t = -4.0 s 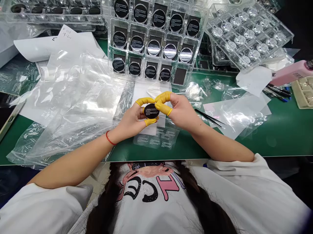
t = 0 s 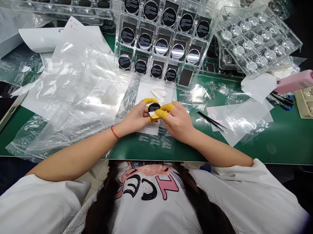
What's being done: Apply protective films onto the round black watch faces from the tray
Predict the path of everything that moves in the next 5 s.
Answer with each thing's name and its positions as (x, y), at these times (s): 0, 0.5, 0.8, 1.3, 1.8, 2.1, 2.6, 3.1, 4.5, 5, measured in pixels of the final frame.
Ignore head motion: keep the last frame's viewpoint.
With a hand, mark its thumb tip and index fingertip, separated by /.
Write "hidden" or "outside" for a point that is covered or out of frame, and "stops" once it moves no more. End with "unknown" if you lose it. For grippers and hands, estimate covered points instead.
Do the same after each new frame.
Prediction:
round black watch face: (154, 109) (155, 110) (154, 110) (154, 110) (154, 109) (154, 110) (155, 110) (156, 109) (192, 74) outside
clear protective film with white text: (154, 108) (155, 110) (154, 110) (154, 110) (154, 109) (153, 111) (155, 111) (156, 109) (192, 73) outside
small white and yellow scraper card: (155, 114) (165, 105) (160, 111) (159, 116) (169, 105) (159, 109) (161, 102) (181, 102) (179, 110) (179, 110)
clear tray of black watch faces: (162, 41) (162, 41) (162, 41) (162, 41) (162, 41) (162, 41) (162, 41) (162, 41) (163, 34) outside
left hand: (159, 121)/(157, 105) (160, 120)/(157, 103) (160, 120)/(157, 103) (160, 120)/(157, 103) (160, 119)/(156, 102) (160, 120)/(157, 103) (161, 121)/(158, 103) (160, 120)/(159, 103) (158, 112)/(157, 103) (158, 112)/(158, 105)
right hand: (164, 112)/(156, 114) (169, 108)/(163, 106) (169, 111)/(160, 110) (169, 115)/(161, 117) (174, 107)/(170, 105) (163, 111)/(162, 110) (164, 104)/(164, 107) (180, 97)/(183, 96) (198, 62)/(202, 57) outside

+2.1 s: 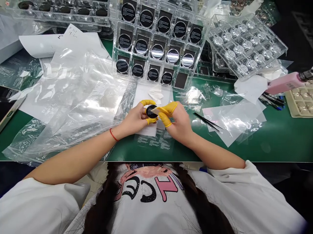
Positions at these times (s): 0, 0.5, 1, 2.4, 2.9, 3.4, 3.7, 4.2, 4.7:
round black watch face: (152, 112) (153, 112) (154, 110) (188, 77) outside (189, 14) stops
clear protective film with white text: (151, 112) (153, 112) (154, 111) (188, 76) outside hidden hidden hidden hidden
small white and yellow scraper card: (156, 110) (159, 104) (178, 103) (176, 112) stops
clear tray of black watch faces: (157, 47) (157, 47) (157, 47) (158, 41) outside outside outside stops
left hand: (157, 122)/(154, 105) (158, 122)/(156, 105) (158, 121)/(156, 105) (155, 114)/(155, 105) stops
right hand: (160, 113)/(160, 112) (161, 106)/(161, 109) (177, 99)/(180, 97) (192, 66)/(196, 61) outside (201, 7)/(197, 10) (183, 16)/(193, 5) (260, 27)/(279, 15) (248, 56)/(247, 55)

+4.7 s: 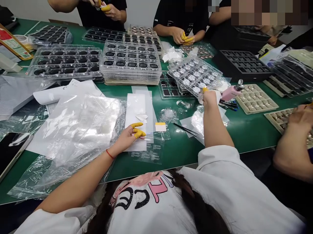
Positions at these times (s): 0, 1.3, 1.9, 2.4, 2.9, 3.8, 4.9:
round black watch face: hidden (170, 79) (142, 99) (142, 101) (142, 102) (140, 131) (136, 129)
clear tray of silver-backed watches: (195, 75) (160, 62) (140, 82) (140, 85) stops
small white wiping cloth: (142, 118) (142, 118) (142, 118) (142, 118) (142, 118) (142, 118) (135, 123)
left hand: (144, 131)/(142, 125) (144, 132)/(143, 126) (141, 130)/(135, 118) (142, 130)/(137, 120) (142, 128)/(138, 120) (145, 137)/(143, 122) (143, 134)/(138, 123)
right hand: (198, 82)/(198, 81) (161, 86)/(161, 78) (133, 105)/(130, 104) (140, 99)/(136, 99) (145, 105)/(141, 103) (147, 126)/(146, 128) (139, 127)/(136, 127)

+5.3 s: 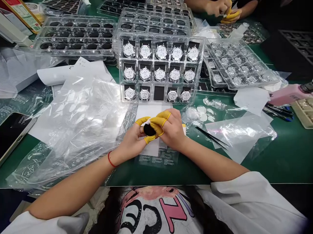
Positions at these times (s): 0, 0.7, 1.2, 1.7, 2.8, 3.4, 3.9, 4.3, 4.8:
round black watch face: (150, 129) (145, 123) (134, 113) (140, 117) (152, 127) stops
clear protective film with white text: hidden hidden (159, 117) (168, 114) (153, 128) stops
small white wiping cloth: (148, 122) (160, 121) (160, 121) (160, 121) hidden hidden hidden hidden hidden
left hand: (157, 138)/(151, 121) (155, 131)/(144, 117) (145, 121)/(133, 105) (150, 126)/(138, 108) (159, 138)/(155, 119) stops
right hand: (153, 126)/(150, 126) (165, 114)/(163, 109) (165, 122)/(164, 113) (173, 108)/(173, 111) (155, 123)/(157, 127) (156, 123)/(157, 125) stops

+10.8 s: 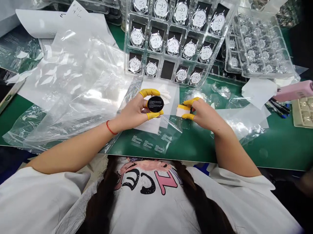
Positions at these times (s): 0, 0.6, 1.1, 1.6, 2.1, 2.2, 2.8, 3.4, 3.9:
small white and yellow scraper card: (183, 111) (158, 101) (154, 106) (158, 115) (162, 110) (161, 113) (162, 109) (163, 115) (176, 100)
left hand: (160, 116)/(157, 96) (161, 116)/(159, 99) (160, 116)/(160, 99) (161, 118)/(160, 101) (161, 118)/(161, 101) (161, 118)/(161, 101) (161, 118)/(160, 101) (159, 117)/(159, 99) (159, 116)/(158, 98)
right hand: (183, 116)/(182, 108) (160, 103)/(158, 101) (161, 105)/(154, 103) (167, 113)/(159, 114) (168, 109)/(159, 108) (170, 112)/(160, 111) (170, 110)/(163, 108) (167, 114)/(162, 115) (177, 97)/(176, 94)

